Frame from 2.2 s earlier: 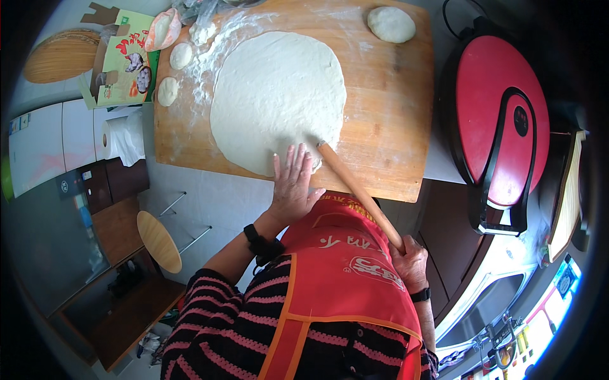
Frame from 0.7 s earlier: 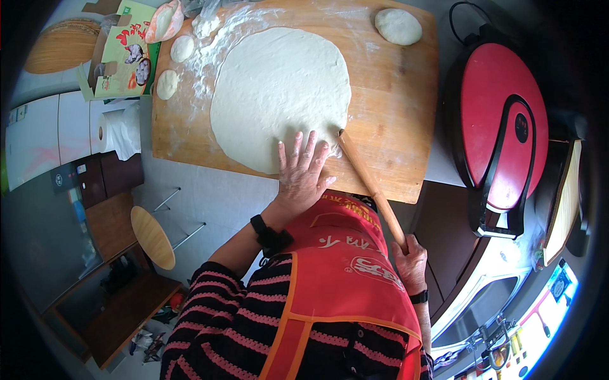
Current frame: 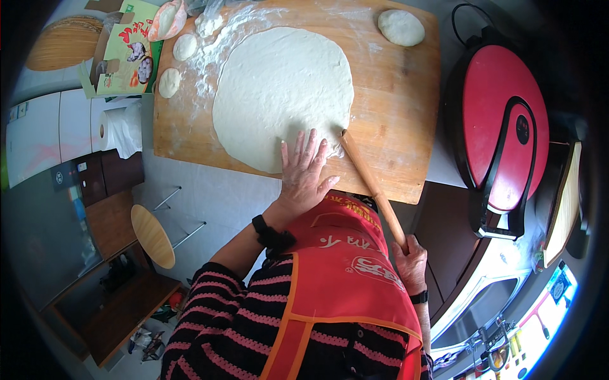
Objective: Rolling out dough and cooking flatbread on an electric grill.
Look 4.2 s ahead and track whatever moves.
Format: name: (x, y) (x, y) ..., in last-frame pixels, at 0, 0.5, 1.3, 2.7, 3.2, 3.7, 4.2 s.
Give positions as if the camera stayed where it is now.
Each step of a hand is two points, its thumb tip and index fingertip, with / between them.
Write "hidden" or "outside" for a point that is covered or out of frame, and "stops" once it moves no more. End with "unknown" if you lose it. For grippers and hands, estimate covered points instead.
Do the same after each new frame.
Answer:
wooden rolling pin: (376, 192) (372, 192) (386, 117) (375, 103) stops
red electric grill lid: (504, 126) (504, 126) (504, 126) (491, 120) hidden hidden hidden
left hand: (333, 178)/(324, 142) (339, 167)/(326, 126) (340, 180)/(337, 140) (475, 224)/(485, 217) unknown
right hand: (392, 245)/(402, 246) (393, 243)/(402, 242) (389, 187)/(399, 180) (437, 238)/(439, 233) (455, 242)/(456, 236) (504, 204)/(505, 203) (513, 145)/(513, 148)

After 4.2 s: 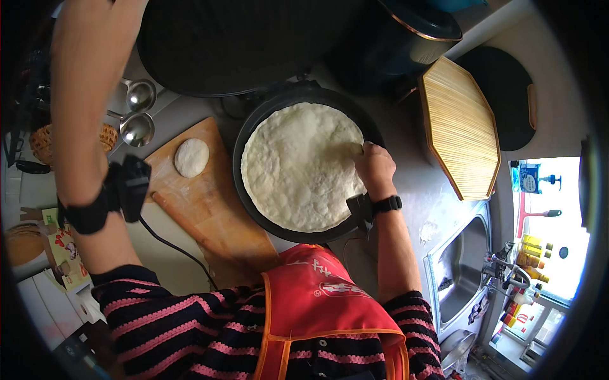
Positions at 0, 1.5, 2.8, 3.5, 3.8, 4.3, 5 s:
wooden rolling pin: (193, 233) (193, 233) (193, 233) (164, 258) (157, 258) (156, 262) (180, 258)
large raw dough sheet: (167, 249) (167, 249) (167, 249) (173, 244) (174, 245) (167, 252) (192, 240)
cooked flatbread: (304, 167) (480, 135) (472, 131) stops
right hand: (360, 153)/(363, 154) (475, 176)/(475, 169) (265, 264)/(258, 239) (205, 292)/(202, 283) (189, 297)/(190, 287) (185, 302)/(186, 304) (213, 297)/(216, 298)

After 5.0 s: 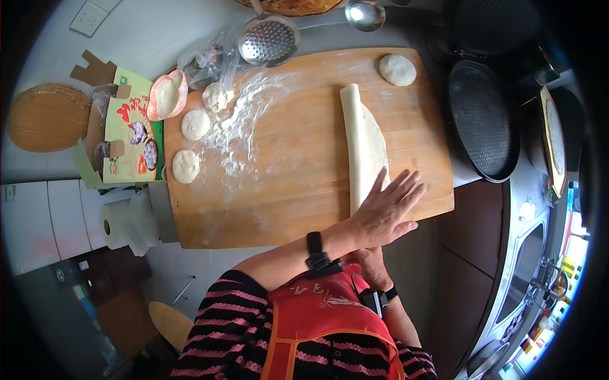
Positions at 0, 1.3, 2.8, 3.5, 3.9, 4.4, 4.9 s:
wooden rolling pin: (361, 167) (509, 124) (483, 139) (407, 136) (418, 137) stops
large raw dough sheet: (366, 154) (497, 121) (489, 124) (490, 123) (480, 121) (478, 121) (488, 119)
left hand: (407, 220)/(416, 180) (314, 180)/(312, 153) (328, 179)/(324, 152) (393, 150)/(393, 115) (472, 121)/(473, 97) (476, 116)/(473, 96) (442, 108)/(451, 108)
right hand: (349, 240)/(346, 243) (505, 176)/(505, 183) (465, 204)/(474, 190) (411, 196)/(418, 186) (478, 124)/(485, 111) (481, 118)/(488, 104) (457, 147)/(462, 144)

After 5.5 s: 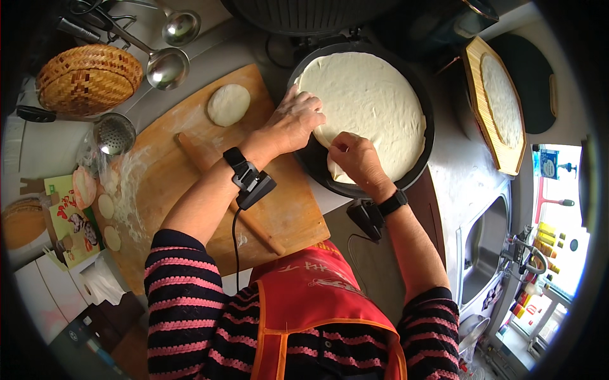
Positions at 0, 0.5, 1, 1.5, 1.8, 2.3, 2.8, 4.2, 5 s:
left hand: (308, 122)/(319, 121) (313, 124)/(317, 127) (309, 156)/(318, 156) (313, 157)/(321, 158) (319, 165)/(325, 166) (339, 170)/(342, 168) (333, 182)/(338, 180) (347, 179)/(350, 178) (348, 200)/(346, 184)
right hand: (334, 148)/(336, 149) (337, 144)/(338, 144) (363, 173)/(357, 169) (367, 177)/(367, 174) (367, 175)/(367, 174) (374, 172)/(369, 163) (385, 185)/(378, 185) (374, 182)/(374, 183) (369, 197)/(369, 181)

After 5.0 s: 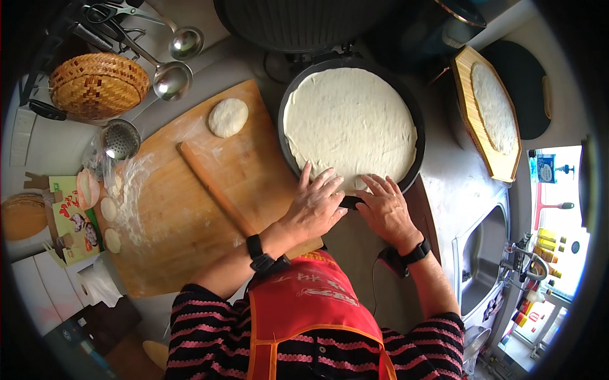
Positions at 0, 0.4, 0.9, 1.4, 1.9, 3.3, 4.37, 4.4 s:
wooden rolling pin: (220, 196) (220, 196) (220, 196) (220, 196) (220, 196) (245, 175) (251, 179) (251, 179)
red electric grill lid: (300, 17) (300, 17) outside (374, 104) (362, 124) (346, 126) stops
left hand: (341, 210)/(339, 194) (219, 200)/(209, 183) (213, 212)/(201, 198) (214, 211)/(202, 197) (217, 207)/(203, 193) (100, 180)/(102, 177) (191, 223)/(192, 217) (192, 224)/(192, 217)
right hand: (361, 206)/(361, 192) (418, 125)/(414, 103) unknown

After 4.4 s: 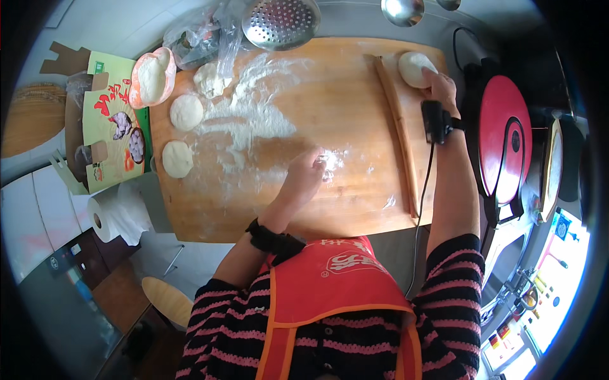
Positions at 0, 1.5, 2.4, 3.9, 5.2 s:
wooden rolling pin: (401, 136) (391, 125) (333, 140) (344, 159) (297, 158)
large round dough ball: (417, 70) (328, 161) (328, 155) (328, 168) (323, 161)
left hand: (321, 162)/(320, 154) (352, 173)/(346, 136) (322, 125)/(311, 96) (352, 147)/(361, 113) (267, 211)/(257, 193)
right hand: (419, 68)/(422, 72) (398, 180)/(409, 165) (394, 170)/(397, 152) (371, 215)/(378, 196) (274, 151)/(273, 114)

